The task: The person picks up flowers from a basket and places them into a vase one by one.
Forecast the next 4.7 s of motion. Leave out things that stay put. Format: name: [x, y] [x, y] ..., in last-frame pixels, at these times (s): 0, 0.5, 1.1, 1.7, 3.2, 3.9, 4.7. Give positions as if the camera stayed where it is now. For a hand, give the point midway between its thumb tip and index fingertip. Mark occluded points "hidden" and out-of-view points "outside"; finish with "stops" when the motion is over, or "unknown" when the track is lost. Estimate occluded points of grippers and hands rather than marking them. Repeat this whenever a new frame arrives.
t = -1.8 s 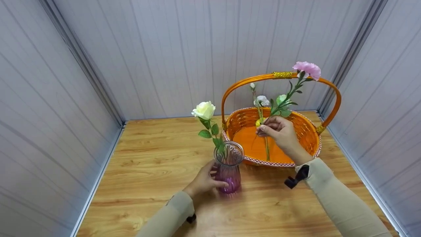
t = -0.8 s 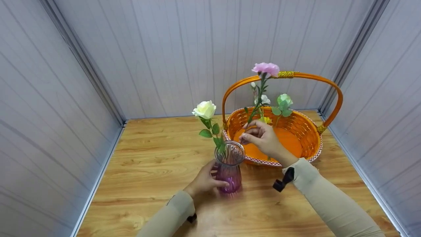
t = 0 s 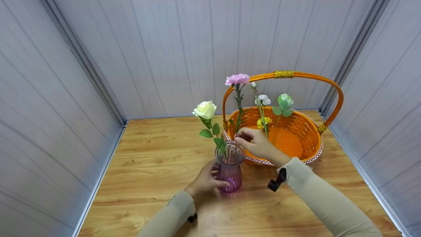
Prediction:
pink carnation: [237, 82] [226, 93] [227, 107] stops
right hand: [233, 139] [231, 146] [232, 147] [242, 143] [268, 138] [273, 136] [275, 132]

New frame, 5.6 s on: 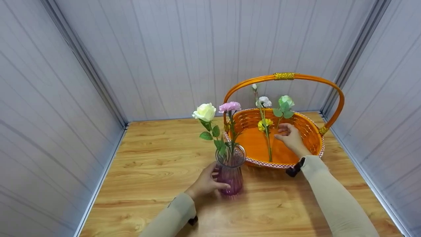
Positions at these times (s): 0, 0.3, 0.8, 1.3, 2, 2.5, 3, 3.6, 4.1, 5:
green rose: [286, 103] [286, 103] [286, 103] [286, 103] [283, 103] [283, 103] [293, 95] [301, 91] [318, 97] [327, 100]
right hand: [274, 129] [273, 130] [272, 134] [269, 137] [275, 135] [276, 136] [279, 131] [281, 128] [282, 129] [279, 134]

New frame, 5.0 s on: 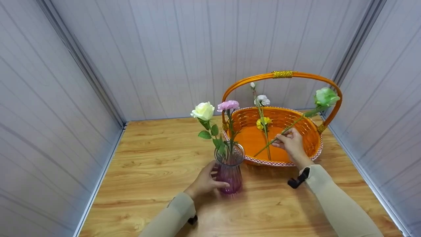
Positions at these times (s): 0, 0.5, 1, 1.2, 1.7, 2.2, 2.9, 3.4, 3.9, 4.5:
green rose: [326, 98] [328, 91] [330, 74] [329, 68] [325, 51] [315, 51] [278, 61] [261, 65] [234, 77] [222, 95]
right hand: [278, 132] [277, 130] [279, 123] [278, 120] [272, 112] [264, 111] [248, 121] [241, 126] [231, 136] [228, 142]

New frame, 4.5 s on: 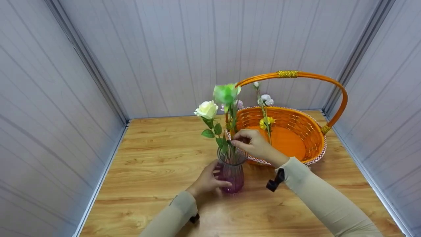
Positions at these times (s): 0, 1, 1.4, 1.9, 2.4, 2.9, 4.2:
green rose: [226, 94] [226, 114] stops
right hand: [231, 142] [249, 139] [257, 138] [264, 137] [268, 138] stops

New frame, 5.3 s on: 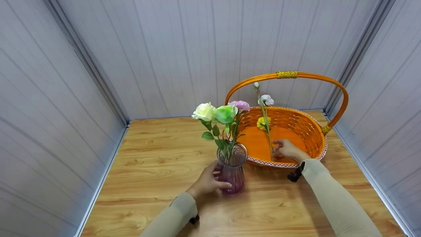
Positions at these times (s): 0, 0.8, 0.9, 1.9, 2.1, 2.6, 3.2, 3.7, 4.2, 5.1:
yellow carnation: [264, 123] [284, 110] [288, 108] [305, 100] [306, 100] [308, 99] [303, 93] [297, 86] [288, 82] [260, 90]
right hand: [271, 147] [277, 139] [277, 139] [275, 135] [276, 134] [275, 133] [270, 132] [262, 130] [255, 130] [243, 138]

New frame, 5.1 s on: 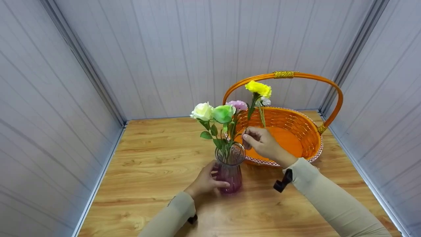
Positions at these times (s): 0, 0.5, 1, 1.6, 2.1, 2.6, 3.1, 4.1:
yellow carnation: [258, 90] [253, 101] [247, 113] [244, 133] stops
right hand: [240, 137] [239, 145] [238, 148] [250, 149] [260, 147] [262, 141] [265, 136] [265, 129]

